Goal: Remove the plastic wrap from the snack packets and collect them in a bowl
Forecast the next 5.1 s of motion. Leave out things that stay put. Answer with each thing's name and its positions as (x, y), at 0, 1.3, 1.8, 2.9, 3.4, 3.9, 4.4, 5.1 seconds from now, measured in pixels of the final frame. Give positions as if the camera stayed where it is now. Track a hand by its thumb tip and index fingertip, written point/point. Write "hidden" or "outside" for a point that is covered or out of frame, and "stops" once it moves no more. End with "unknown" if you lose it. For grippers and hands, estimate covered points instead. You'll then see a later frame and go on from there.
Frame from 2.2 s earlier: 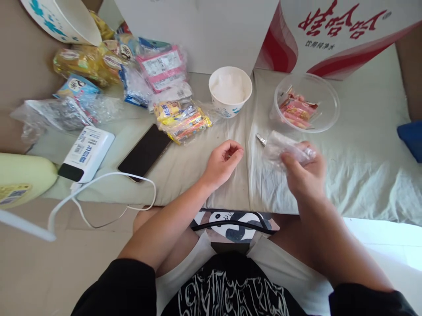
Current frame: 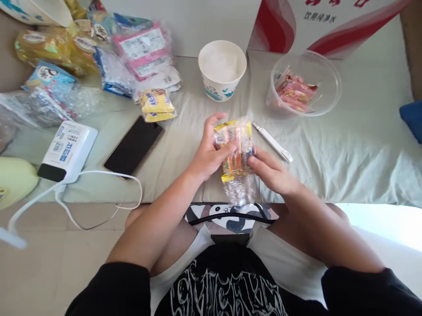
bunch of yellow snack bars: (234, 149) (242, 154) (231, 133) (237, 136) (241, 155) (247, 153) (249, 155) (245, 155)
clear plastic wrap sheet: (236, 161) (245, 152) (228, 132) (238, 134) (243, 154) (251, 154) (252, 155) (241, 150)
left hand: (242, 142)/(226, 117) (248, 159)/(253, 148) (234, 137)/(220, 125) (242, 145)/(221, 124) (230, 146)/(230, 126) (232, 144)/(235, 125) (231, 144)/(222, 140) (219, 131)/(215, 136)
right hand: (245, 156)/(236, 161) (249, 153)/(258, 133) (275, 145)/(276, 139) (273, 144)/(272, 142) (270, 163)/(261, 160) (280, 163)/(276, 152) (299, 135)/(294, 138) (267, 155)/(263, 156)

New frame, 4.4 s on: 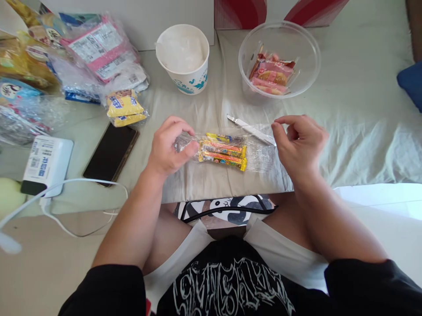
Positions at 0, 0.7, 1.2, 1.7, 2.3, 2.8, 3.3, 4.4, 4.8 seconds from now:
bunch of yellow snack bars: (223, 151) (223, 151) (222, 154) (219, 155) (216, 153) (221, 152) (223, 151) (343, 53) (274, 66)
clear plastic wrap sheet: (226, 151) (216, 146) (212, 156) (208, 158) (207, 161) (205, 163) (202, 161) (226, 153) (221, 153)
left hand: (197, 142)/(192, 138) (189, 129)/(188, 134) (177, 118)/(177, 125) unknown
right hand: (273, 123)/(271, 127) (244, 148)/(242, 149) (239, 190)/(232, 194) (223, 170)/(217, 144) (225, 165)/(217, 143) (228, 165)/(219, 141) (229, 163)/(223, 143) (300, 72)/(310, 46) (269, 69)/(273, 49)

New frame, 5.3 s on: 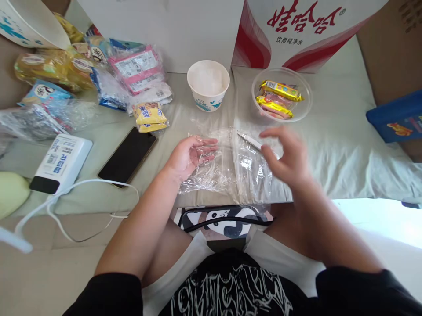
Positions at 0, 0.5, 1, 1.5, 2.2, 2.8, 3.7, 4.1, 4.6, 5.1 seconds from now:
clear plastic wrap sheet: (229, 163) (232, 156) (233, 154) (231, 152) (229, 156) (228, 156) (227, 156) (229, 166) (232, 181) (237, 168)
left hand: (204, 142)/(201, 143) (214, 187)/(213, 166) (192, 154)/(194, 157) (193, 155)/(189, 157) (194, 143)/(179, 150) (188, 139)/(184, 141) (187, 142)/(184, 129) (196, 144)/(193, 132) (216, 155)/(213, 137) (210, 145)/(203, 143)
right hand: (263, 144)/(258, 136) (237, 200)/(230, 173) (243, 206)/(224, 182) (257, 173)/(253, 177) (272, 147)/(269, 156) (272, 148)/(267, 150) (263, 145)/(264, 129) (277, 145)/(281, 130) (231, 178)/(224, 153) (243, 161)/(248, 138)

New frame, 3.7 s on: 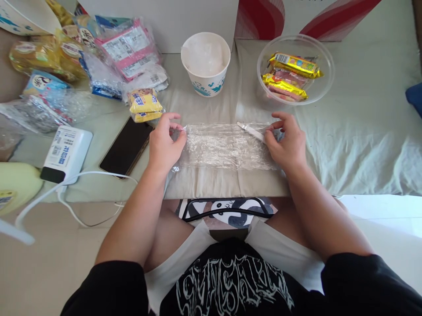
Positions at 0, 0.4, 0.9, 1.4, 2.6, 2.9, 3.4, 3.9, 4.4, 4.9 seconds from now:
clear plastic wrap sheet: (228, 147) (229, 157) (231, 174) (237, 160) (233, 159) (234, 153) (233, 150) (236, 153) (234, 141) (237, 152)
left hand: (185, 132)/(180, 118) (193, 134)/(190, 121) (214, 146)/(211, 126) (207, 135)/(200, 133) (209, 146)/(197, 152) (206, 130)/(196, 120) (221, 141)/(202, 114) (223, 148)/(213, 133) (218, 154)/(220, 138) (221, 154)/(218, 156)
right hand: (268, 134)/(269, 116) (285, 133)/(290, 116) (230, 171)/(223, 144) (243, 152)/(250, 127) (244, 149)/(244, 131) (246, 144)/(246, 129) (258, 135)/(258, 123) (257, 142)/(263, 142) (250, 153)/(246, 141) (257, 154)/(255, 157)

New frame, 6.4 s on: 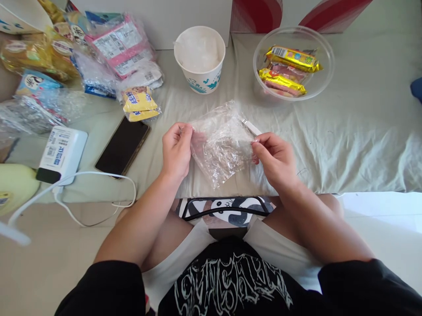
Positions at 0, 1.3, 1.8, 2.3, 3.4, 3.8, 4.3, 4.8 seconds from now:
clear plastic wrap sheet: (222, 144) (221, 146) (228, 143) (235, 133) (221, 123) (224, 123) (223, 146) (236, 169)
left hand: (192, 120)/(189, 135) (195, 127)/(190, 142) (202, 131)/(197, 145) (198, 138)/(199, 149) (174, 121)/(179, 133) (185, 121)/(186, 135) (194, 124)/(193, 137) (225, 149)/(212, 156)
right hand: (247, 144)/(251, 148) (245, 152)/(241, 151) (223, 165)/(246, 140) (228, 157)/(258, 128) (251, 145)/(261, 130) (243, 148)/(260, 127) (273, 132)/(271, 124) (249, 154)/(255, 121)

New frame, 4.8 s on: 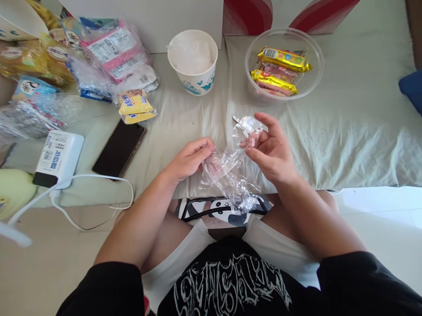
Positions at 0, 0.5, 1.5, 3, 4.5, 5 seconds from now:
clear plastic wrap sheet: (231, 169) (220, 167) (226, 137) (218, 167) (221, 145) (228, 145)
left hand: (220, 149)/(208, 157) (205, 132)/(198, 143) (215, 151)/(212, 145) (189, 142)/(198, 138) (201, 136)/(194, 140) (197, 159)/(195, 158)
right hand: (242, 153)/(248, 121) (241, 172)/(239, 163) (240, 142)/(243, 144) (231, 179)/(230, 180) (243, 151)/(239, 150) (245, 147)/(250, 147)

